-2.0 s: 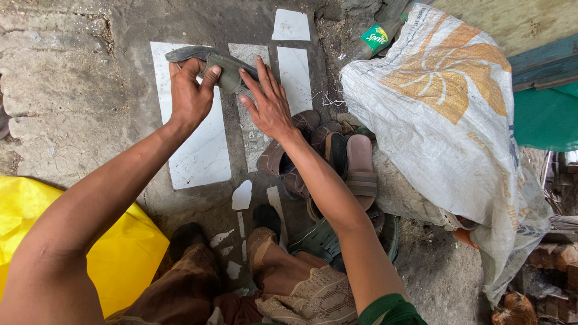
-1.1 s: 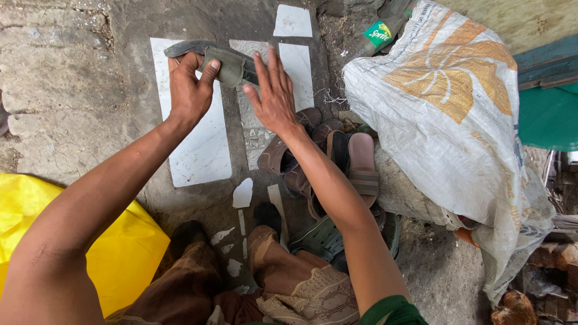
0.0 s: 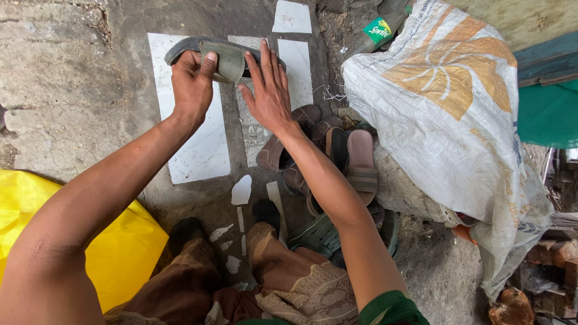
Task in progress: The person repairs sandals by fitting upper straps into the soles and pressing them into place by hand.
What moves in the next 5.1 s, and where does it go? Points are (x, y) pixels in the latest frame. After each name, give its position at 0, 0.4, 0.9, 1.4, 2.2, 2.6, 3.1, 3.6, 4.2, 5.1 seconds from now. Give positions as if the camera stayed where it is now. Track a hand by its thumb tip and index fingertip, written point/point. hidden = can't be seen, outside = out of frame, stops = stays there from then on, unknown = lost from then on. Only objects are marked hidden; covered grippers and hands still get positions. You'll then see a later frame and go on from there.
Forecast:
olive slide sandal with star logo: (226, 60) (221, 56) (228, 72) (233, 82) (228, 81) (218, 80) (218, 82) (219, 87) (227, 108) (232, 117)
left hand: (213, 56)/(211, 69) (202, 50)/(201, 63) (204, 57)/(202, 74) (203, 60)/(207, 73) (210, 58)/(201, 67) (196, 56)/(188, 64) (201, 59)/(189, 66) (224, 78)/(213, 72) (244, 114)/(238, 106) (252, 138)/(255, 133)
right hand: (242, 87)/(250, 55) (267, 84)/(284, 57) (264, 86)/(267, 58) (267, 78)/(264, 66) (243, 94)/(245, 70) (252, 91)/(263, 61) (265, 97)/(258, 69) (279, 96)/(277, 65) (244, 92)/(242, 63) (258, 90)/(261, 94)

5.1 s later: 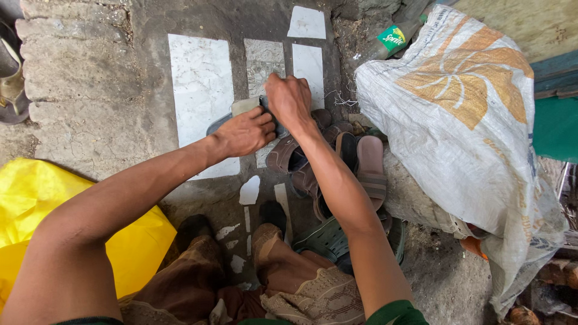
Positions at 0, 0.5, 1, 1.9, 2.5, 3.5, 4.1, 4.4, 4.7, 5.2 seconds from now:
olive slide sandal with star logo: (246, 117) (247, 121) (244, 104) (232, 120) (228, 110) (205, 117) stops
black flip-flop with tan sole edge: (347, 153) (347, 153) (347, 153) (347, 153) (347, 153) (347, 153) (357, 187) (357, 186) (353, 187) (328, 146)
left hand: (263, 139)/(266, 135) (263, 147)/(261, 141) (262, 130)/(270, 114) (214, 127)/(224, 93) (236, 126)/(236, 84) (319, 155)/(327, 131) (325, 167)/(333, 148) (317, 159)/(325, 142) (312, 163)/(318, 143) (304, 155)/(295, 136)
right hand: (272, 93)/(274, 96) (269, 108)/(263, 102) (267, 93)/(264, 81) (259, 85)/(257, 84) (264, 115)/(268, 102) (336, 144)/(345, 137) (340, 167)/(344, 162) (336, 172)/(338, 163) (338, 165)/(340, 161) (329, 128)/(324, 124)

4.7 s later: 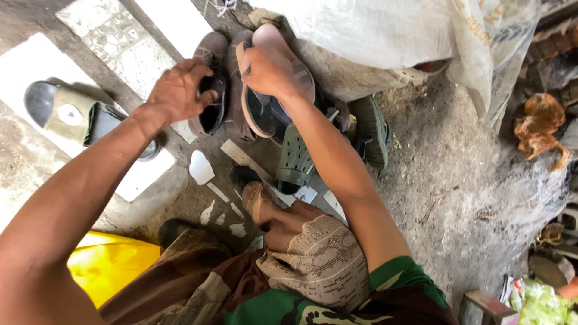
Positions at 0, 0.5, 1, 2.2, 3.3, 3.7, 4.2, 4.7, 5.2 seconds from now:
black flip-flop with tan sole edge: (257, 97) (188, 74) (155, 75) (135, 70) (148, 96) (150, 92) (147, 69) (150, 70) (107, 58)
left hand: (213, 96)/(208, 70) (178, 100)/(166, 82) (112, 60)/(121, 62) (132, 82)/(124, 54) (142, 106)/(141, 72) (142, 90)/(139, 75) (147, 84)/(137, 69) (163, 86)/(144, 76) (117, 33)/(113, 41)
right hand: (246, 79)/(247, 72) (200, 45)/(194, 44) (188, 57)/(176, 46) (160, 72)/(163, 58) (167, 83)/(141, 67) (168, 83)/(149, 65) (166, 93)/(153, 55) (175, 86)/(161, 53) (167, 96)/(147, 69)

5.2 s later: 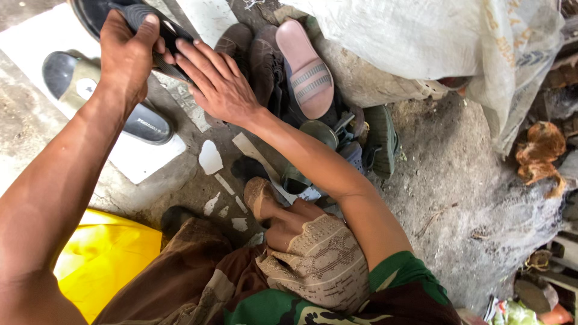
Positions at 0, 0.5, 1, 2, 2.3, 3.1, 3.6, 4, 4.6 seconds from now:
black flip-flop with tan sole edge: (144, 34) (124, 40) (113, 35) (94, 39) (99, 58) (153, 34) (180, 41) (228, 56) (228, 56)
left hand: (156, 12)/(150, 19) (119, 4)/(120, 18) outside/(97, 13) (99, 7)/(103, 21) (137, 22)/(146, 41) (173, 84)/(154, 68) (195, 83)/(184, 70) (244, 52)/(240, 40) (279, 57)/(276, 49)
right hand: (192, 81)/(180, 51) (183, 95)/(175, 74) (189, 82)/(188, 42) (193, 72)/(201, 43) (175, 69)/(170, 39) (192, 37)/(196, 40) (202, 54)/(210, 53) (260, 46)/(264, 32) (310, 56)/(320, 54)

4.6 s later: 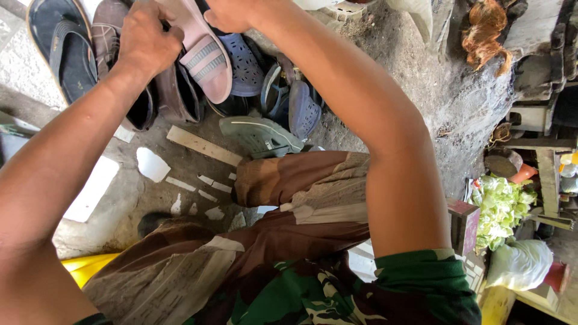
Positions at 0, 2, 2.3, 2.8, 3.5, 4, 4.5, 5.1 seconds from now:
olive slide sandal with star logo: hidden hidden hidden (175, 94) (173, 91) (173, 91) (179, 107) (134, 92)
pink slide sandal with striped strap: (201, 47) (121, 53) (96, 52) (97, 48) (104, 48) (80, 32) outside outside
brown leather shoe: (177, 81) (177, 81) (177, 81) (141, 45) outside stops
left hand: (174, 31)/(166, 23) (102, 53)/(80, 38) (87, 50)/(68, 36) (83, 51)/(88, 29) (116, 55)/(113, 35) (130, 63)/(126, 46) (128, 77)/(129, 61) (111, 78)/(124, 77)
right hand: (208, 16)/(220, 9) (182, 76)/(165, 53) (173, 81)/(165, 50) (154, 18)/(146, 11) (180, 85)/(182, 84) (181, 80)/(167, 62) (178, 91)/(164, 78) (120, 69)/(93, 54)

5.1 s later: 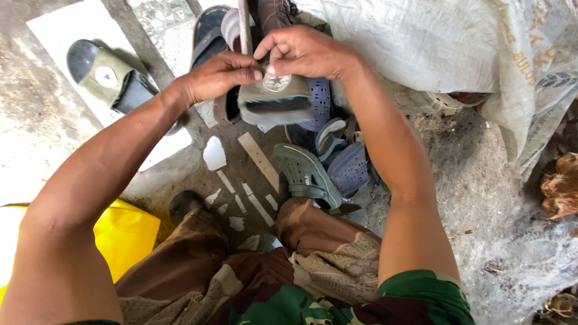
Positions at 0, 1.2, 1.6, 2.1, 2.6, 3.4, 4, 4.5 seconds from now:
olive slide sandal with star logo: (274, 88) (204, 16) (190, 16) (191, 20) (185, 14) (192, 30) (196, 45) (210, 44)
left hand: (259, 76)/(263, 81) (213, 28)/(203, 25) (212, 29)/(203, 24) (211, 28)/(201, 22) (210, 25)/(200, 19) (212, 31)/(200, 28) (203, 25)/(195, 29) (227, 54)/(222, 51)
right hand: (271, 73)/(259, 58) (254, 63)/(262, 21) (257, 59)/(254, 32) (253, 70)/(252, 38) (252, 79)/(247, 49) (266, 59)/(268, 19) (255, 60)/(255, 42) (262, 43)/(279, 39)

